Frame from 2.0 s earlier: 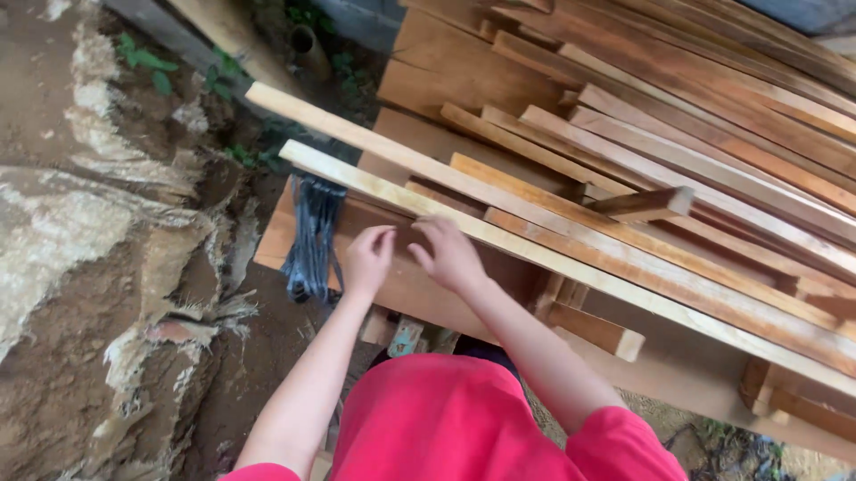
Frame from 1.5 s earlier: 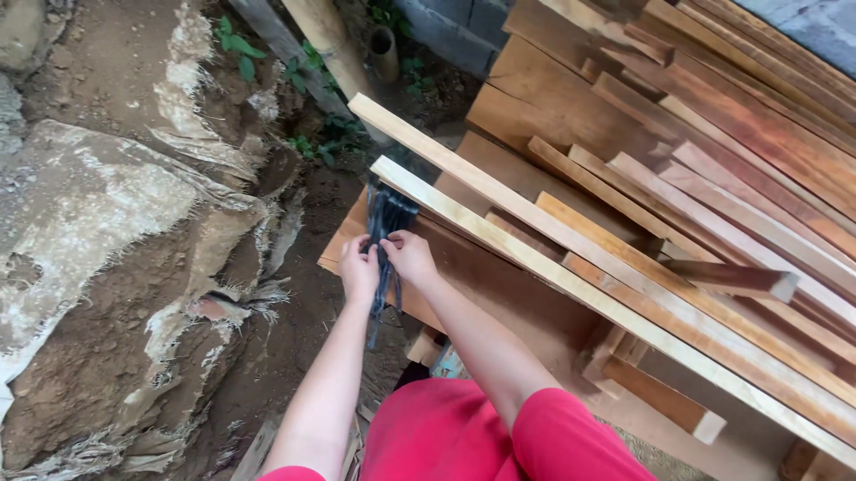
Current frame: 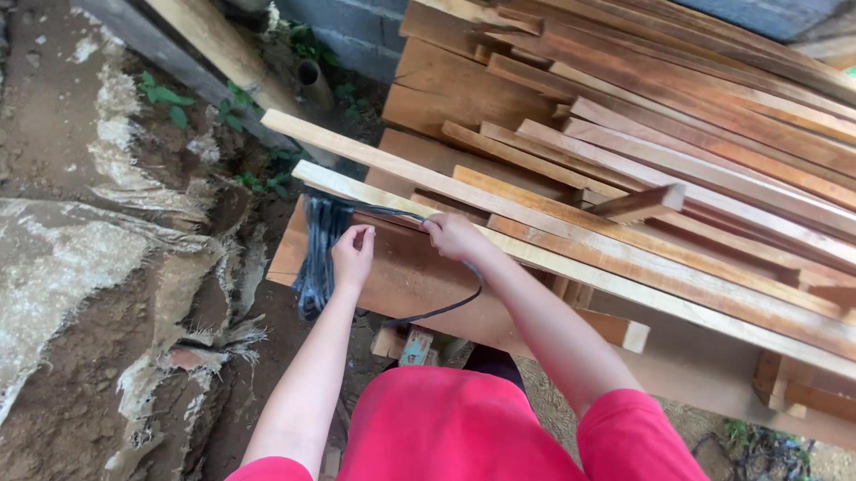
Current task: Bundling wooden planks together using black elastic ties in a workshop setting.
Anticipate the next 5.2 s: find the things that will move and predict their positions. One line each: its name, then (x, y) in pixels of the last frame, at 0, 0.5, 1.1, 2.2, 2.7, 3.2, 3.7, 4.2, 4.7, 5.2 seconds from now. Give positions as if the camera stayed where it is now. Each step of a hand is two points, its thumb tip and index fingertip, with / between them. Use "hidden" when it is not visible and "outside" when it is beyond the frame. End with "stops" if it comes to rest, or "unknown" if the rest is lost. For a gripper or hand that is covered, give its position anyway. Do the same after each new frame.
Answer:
black elastic tie strip: (452, 240) (577, 218) (613, 253) (534, 195) (561, 297) (563, 300) (557, 305) (563, 303) (562, 288) (557, 259)
left hand: (372, 232)/(373, 231) (494, 237)/(493, 235) (573, 279)/(544, 240) (477, 259)/(492, 255) (478, 254)/(494, 247) (449, 264)/(464, 256) (458, 263)/(470, 253) (464, 256)/(475, 247) (492, 279)/(499, 288) (529, 289)/(540, 288)
right hand: (429, 222)/(430, 236) (575, 226)/(563, 227) (607, 262)/(604, 260) (529, 189)/(519, 189) (518, 201)/(519, 206) (502, 197)/(502, 202) (520, 214)/(507, 210) (514, 195)/(526, 204) (546, 194)/(544, 196) (545, 227)/(546, 217)

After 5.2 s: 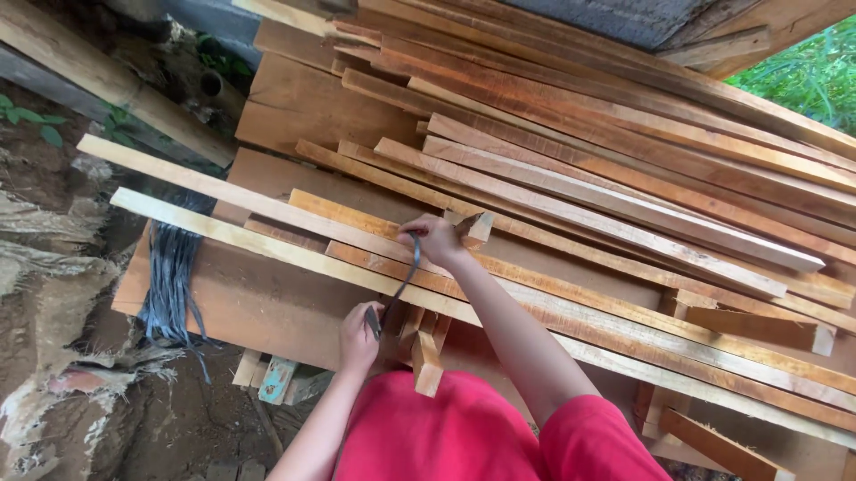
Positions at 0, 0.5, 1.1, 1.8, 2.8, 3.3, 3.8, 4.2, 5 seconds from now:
black elastic tie strip: (408, 277) (404, 251) (383, 211) (384, 237) (394, 214) (402, 218) (402, 218) (405, 216) (402, 224)
left hand: (371, 311)/(385, 309) (397, 242)/(407, 246) (408, 238)/(410, 254) (399, 244)/(403, 257) (403, 208)/(410, 205) (426, 205)/(420, 204) (403, 204)/(405, 204) (417, 213)/(412, 206) (409, 219)/(406, 214)
right hand: (398, 242)/(401, 230) (402, 191)/(404, 223) (354, 212)/(352, 200) (402, 235)/(393, 234) (403, 219)/(402, 224) (405, 218)/(406, 235) (407, 209)/(407, 226) (412, 204)/(411, 216) (415, 216)/(406, 211)

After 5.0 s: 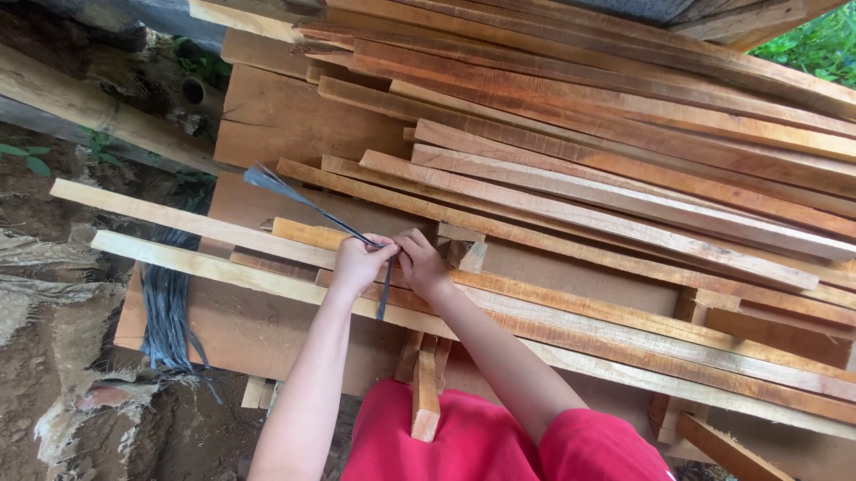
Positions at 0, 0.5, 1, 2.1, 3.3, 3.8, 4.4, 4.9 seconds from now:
black elastic tie strip: (388, 257) (386, 255) (390, 252) (403, 254) (391, 268) (393, 260) (392, 248) (404, 266)
left hand: (395, 250)/(392, 243) (389, 243)/(387, 238) (372, 222)/(386, 235) (388, 197)/(402, 216) (376, 283)/(376, 244) (392, 257)/(392, 254) (389, 213)/(400, 235) (405, 271)/(405, 287)
right hand: (399, 249)/(390, 245) (389, 260)/(396, 253) (402, 247)/(405, 249) (414, 280)/(425, 296) (414, 207)/(400, 225) (408, 209)/(394, 224) stops

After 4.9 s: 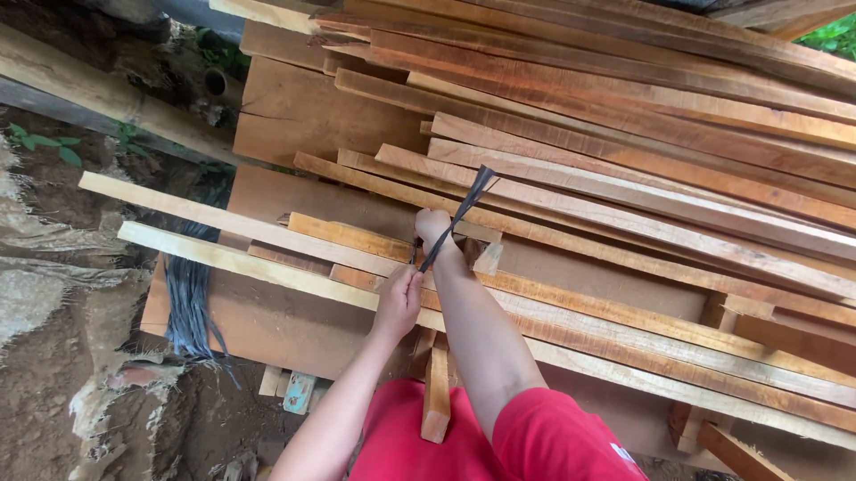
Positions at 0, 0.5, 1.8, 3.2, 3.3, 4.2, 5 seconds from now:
black elastic tie strip: (420, 265) (421, 264) (419, 258) (423, 258) (422, 256) (411, 235) (412, 248)
left hand: (420, 270)/(420, 287) (418, 270)/(420, 285) (420, 265)/(418, 275) (413, 256)/(417, 265) (414, 257)/(418, 267) (414, 204)/(412, 209) (414, 239)/(409, 236)
right hand: (424, 208)/(417, 219) (429, 212)/(421, 225) (422, 215)/(416, 228) (421, 232)/(417, 236) (421, 234)/(422, 237) (412, 234)/(413, 232) (419, 226)/(413, 236)

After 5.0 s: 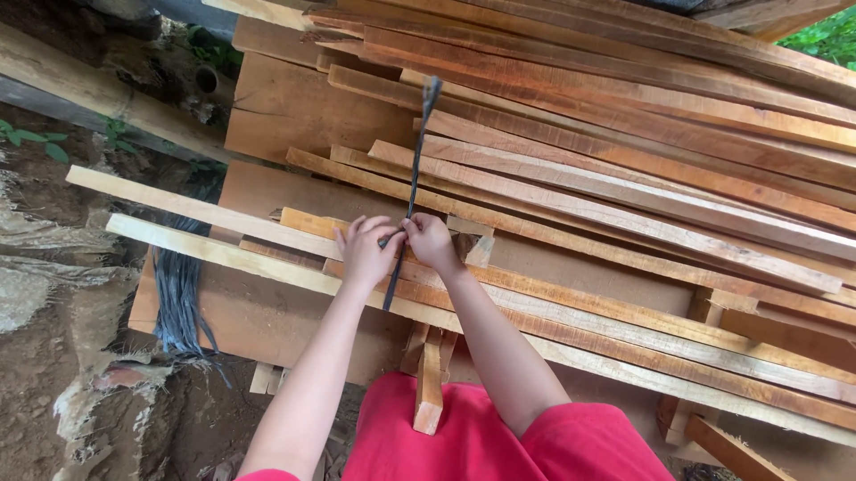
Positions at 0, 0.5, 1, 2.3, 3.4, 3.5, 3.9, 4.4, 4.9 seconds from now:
left hand: (404, 235)/(399, 232) (399, 238)/(398, 237) (400, 238)/(398, 238) (412, 233)/(400, 231) (405, 212)/(403, 220) (401, 206)/(399, 215) (408, 205)/(407, 215) (413, 203)/(410, 214) (404, 205)/(402, 214)
right hand: (409, 221)/(403, 232) (406, 231)/(411, 232) (406, 236)/(398, 228) (413, 239)/(412, 232) (414, 242)/(415, 246) (413, 255)/(415, 259) (411, 256)/(419, 266) (410, 248)/(408, 252) (409, 251)/(406, 271)

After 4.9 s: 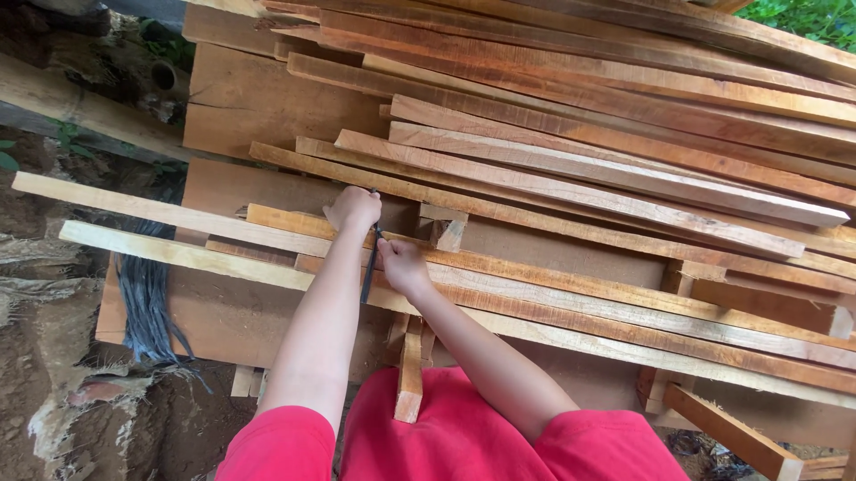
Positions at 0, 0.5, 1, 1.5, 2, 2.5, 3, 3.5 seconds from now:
left hand: (373, 194)/(372, 203) (374, 192)/(371, 200) (371, 192)/(371, 200) (369, 184)/(371, 194) (343, 277)/(335, 303) (344, 259)/(357, 271) (361, 278)/(331, 293) (426, 333)/(430, 267)
right hand: (381, 241)/(379, 261) (387, 238)/(384, 254) (386, 246)/(382, 269) (378, 255)/(384, 237) (365, 219)/(385, 243) (347, 236)/(380, 239) (363, 271)/(379, 225) (474, 346)/(490, 278)

